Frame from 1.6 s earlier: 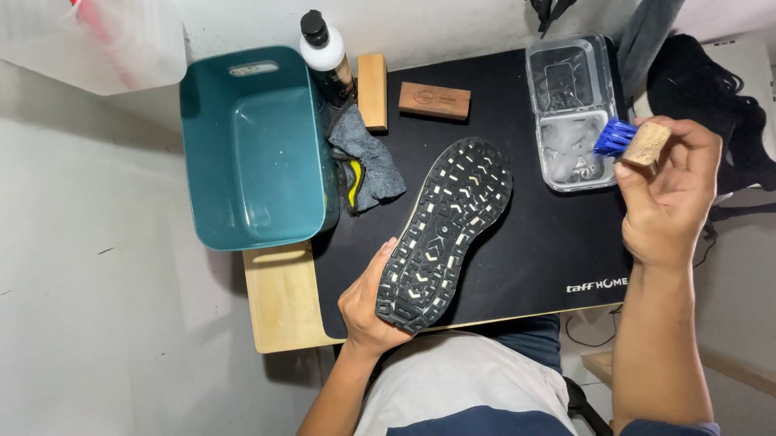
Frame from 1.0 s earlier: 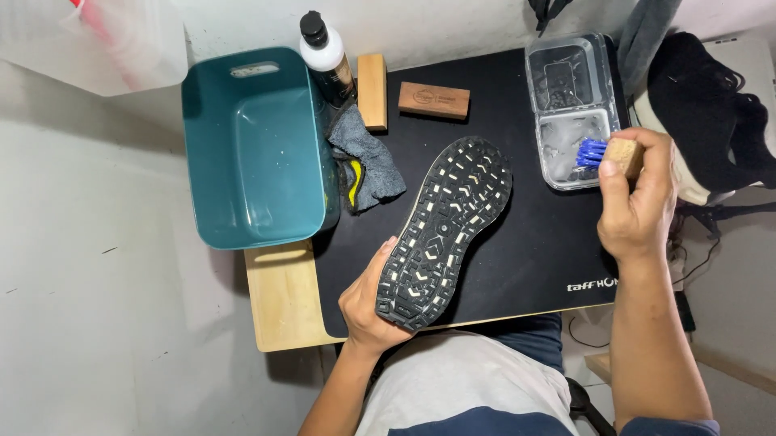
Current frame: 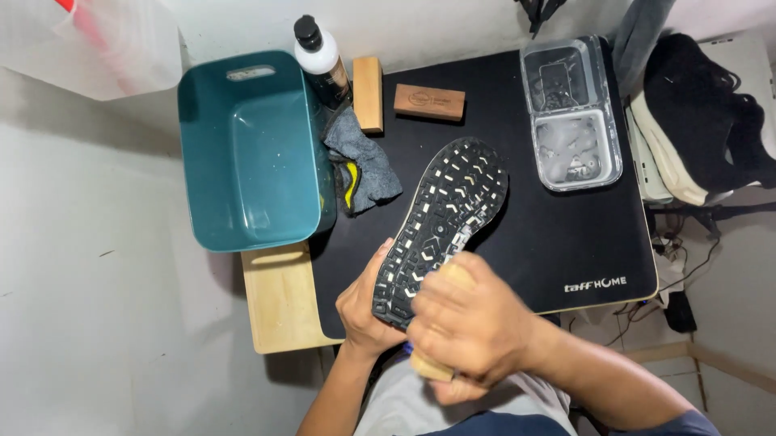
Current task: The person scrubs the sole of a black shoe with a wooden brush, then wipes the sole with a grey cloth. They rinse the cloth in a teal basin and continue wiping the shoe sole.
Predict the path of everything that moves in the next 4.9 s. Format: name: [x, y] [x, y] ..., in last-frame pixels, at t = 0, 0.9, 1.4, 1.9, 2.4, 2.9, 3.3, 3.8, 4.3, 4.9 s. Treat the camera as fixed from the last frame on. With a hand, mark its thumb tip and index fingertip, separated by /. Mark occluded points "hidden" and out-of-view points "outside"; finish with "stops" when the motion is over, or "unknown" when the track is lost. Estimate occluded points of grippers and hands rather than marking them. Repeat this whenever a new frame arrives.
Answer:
wooden brush with blue bristles: [441, 323] [448, 277] [445, 268] [441, 272] [465, 225] [440, 264] [445, 223] [467, 171] [456, 184] [414, 326]
left hand: [423, 292]/[385, 249] [419, 299]/[382, 253] [414, 299]/[382, 253] [418, 302]/[383, 256] [415, 299]/[383, 254] [411, 299]/[384, 257] [417, 299]/[385, 257] [410, 312]/[384, 261] [416, 317]/[381, 263] [383, 303]/[385, 262]
right hand: [434, 379]/[415, 332] [431, 329]/[427, 283] [425, 316]/[420, 278] [417, 325]/[415, 289] [438, 271]/[440, 236] [412, 307]/[418, 273] [416, 262]/[422, 227] [437, 198]/[451, 174] [427, 216]/[436, 189] [389, 360]/[406, 338]

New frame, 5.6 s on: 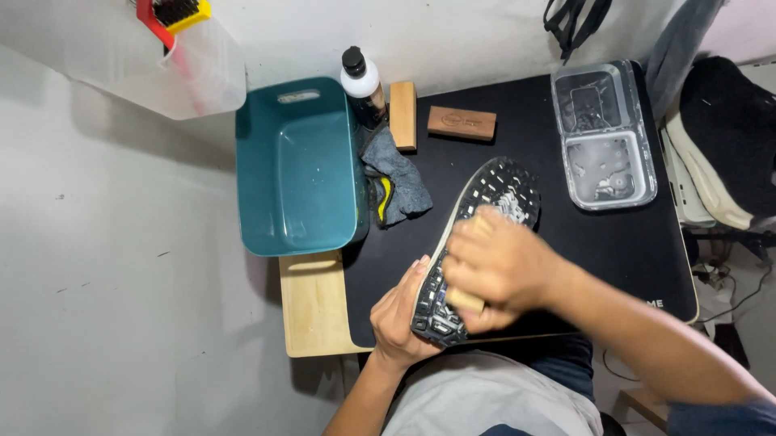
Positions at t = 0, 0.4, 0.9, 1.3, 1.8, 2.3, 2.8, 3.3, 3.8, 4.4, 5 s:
wooden brush with blue bristles: [473, 263] [446, 334] [457, 299] [440, 372] [444, 354] [448, 334] [444, 324] [452, 295] [462, 273] [503, 192] [480, 272]
left hand: [442, 316]/[422, 269] [419, 301]/[421, 269] [447, 319]/[421, 269] [419, 301]/[421, 274] [420, 297]/[422, 270] [420, 298]/[422, 269] [416, 306]/[418, 269] [441, 317]/[419, 269] [464, 316]/[423, 272] [447, 324]/[419, 270] [437, 318]/[420, 271]
right hand: [461, 291]/[460, 274] [427, 377]/[442, 351] [442, 339]/[449, 313] [429, 403]/[430, 384] [428, 394]/[437, 365] [424, 371]/[442, 346] [432, 373]/[440, 340] [433, 329]/[449, 307] [446, 311]/[449, 282] [468, 231]/[483, 210] [460, 297]/[465, 271]

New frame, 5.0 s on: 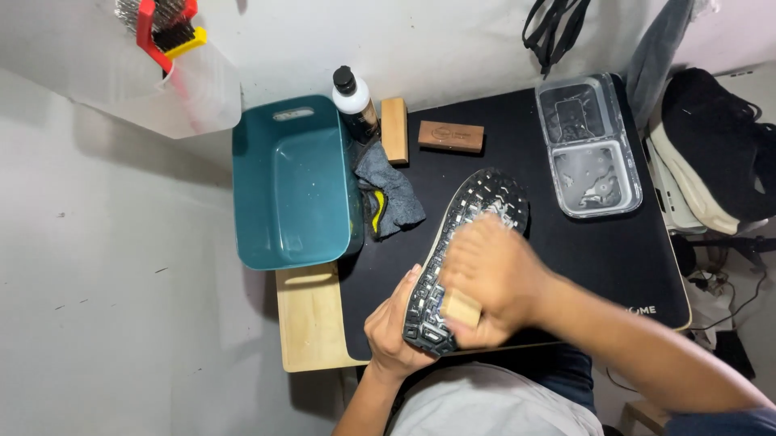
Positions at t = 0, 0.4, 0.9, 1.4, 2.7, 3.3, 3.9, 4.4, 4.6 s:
black shoe with treaded sole: [463, 257] [464, 255] [464, 255] [460, 257] [436, 272] stops
wooden brush with blue bristles: [470, 275] [506, 200] [503, 209] [500, 221] [460, 304] [453, 338] [496, 246] [511, 220] [470, 302]
left hand: [431, 322]/[414, 277] [444, 329]/[415, 277] [442, 321]/[411, 273] [436, 319]/[411, 274] [433, 347]/[381, 292] [409, 329]/[388, 292] [422, 336]/[382, 286] stops
right hand: [451, 300]/[456, 275] [481, 219]/[493, 203] [474, 229]/[489, 210] [466, 247]/[483, 220] [427, 352]/[442, 297] [436, 370]/[429, 339] [467, 269]/[474, 243] [484, 235]/[495, 220] [452, 321]/[458, 296]

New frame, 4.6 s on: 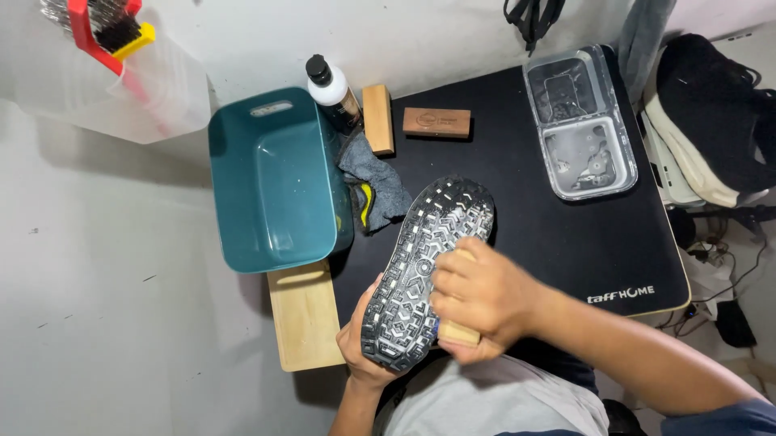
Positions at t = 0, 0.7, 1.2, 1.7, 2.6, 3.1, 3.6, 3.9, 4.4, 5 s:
wooden brush with blue bristles: [460, 299] [471, 222] [445, 259] [424, 306] [452, 247] [433, 268] [417, 307] [446, 207] [441, 199] [421, 265]
left hand: [415, 337]/[370, 287] [412, 342]/[373, 288] [407, 334]/[371, 291] [398, 335]/[371, 290] [416, 340]/[381, 298] [401, 332]/[376, 295] [391, 327]/[375, 299] [409, 344]/[373, 295] [409, 340]/[381, 293] [398, 330]/[379, 293]
right hand: [442, 320]/[448, 293] [437, 253]/[459, 234] [412, 294]/[428, 266] [399, 348]/[416, 316] [422, 284]/[438, 255] [404, 311]/[417, 279] [393, 348]/[408, 318] [413, 232]/[435, 213] [409, 229]/[431, 207] [392, 302]/[408, 275]

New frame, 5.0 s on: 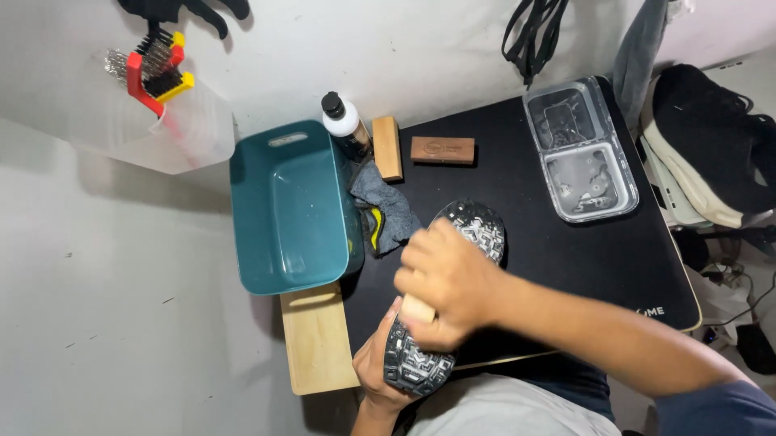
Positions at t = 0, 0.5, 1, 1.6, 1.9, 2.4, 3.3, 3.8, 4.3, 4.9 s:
wooden brush with blue bristles: [428, 280] [415, 320] [414, 338] [416, 390] [429, 254] [416, 295] [441, 248] [419, 363] [419, 342] [448, 208]
left hand: [407, 346]/[388, 309] [412, 345]/[388, 307] [404, 340]/[385, 309] [401, 330]/[388, 311] [403, 337]/[390, 314] [403, 342]/[388, 316] [413, 351]/[383, 306] [402, 345]/[386, 312] [401, 342]/[383, 303] [419, 356]/[387, 305]
right hand: [401, 316]/[416, 290] [388, 371]/[407, 326] [386, 389]/[408, 346] [399, 407]/[412, 400] [400, 282]/[417, 263] [383, 331]/[397, 294] [410, 287]/[428, 233] [439, 423]/[394, 363] [441, 397]/[395, 346] [432, 257]/[422, 212]

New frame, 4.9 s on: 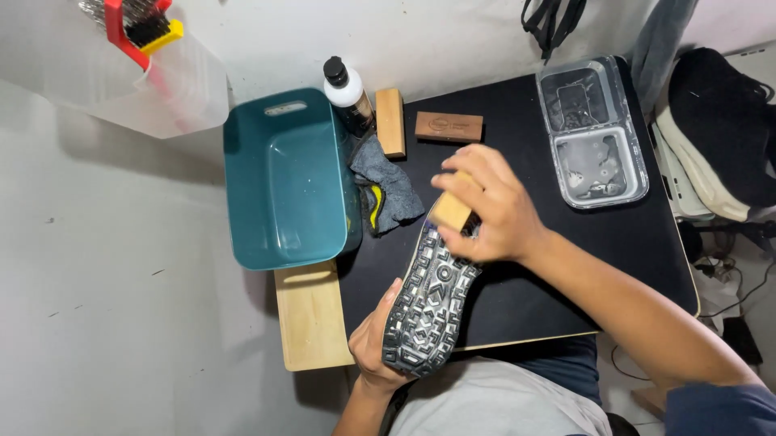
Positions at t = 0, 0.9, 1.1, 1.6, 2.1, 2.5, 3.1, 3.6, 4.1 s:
wooden brush with blue bristles: [461, 194] [466, 179] [419, 368] [423, 360] [437, 304] [437, 353] [468, 208] [466, 220] [479, 213]
left hand: [423, 345]/[391, 292] [425, 357]/[392, 297] [425, 355]/[390, 295] [398, 348]/[392, 297] [417, 340]/[391, 296] [406, 344]/[394, 300] [413, 342]/[390, 303] [413, 346]/[392, 304] [421, 356]/[390, 299]
right hand: [441, 244]/[433, 197] [446, 200]/[448, 165] [434, 418]/[393, 375] [444, 414]/[399, 364] [443, 360]/[416, 310] [457, 411]/[414, 363] [454, 247]/[447, 204] [443, 251]/[440, 219] [462, 229]/[460, 197]

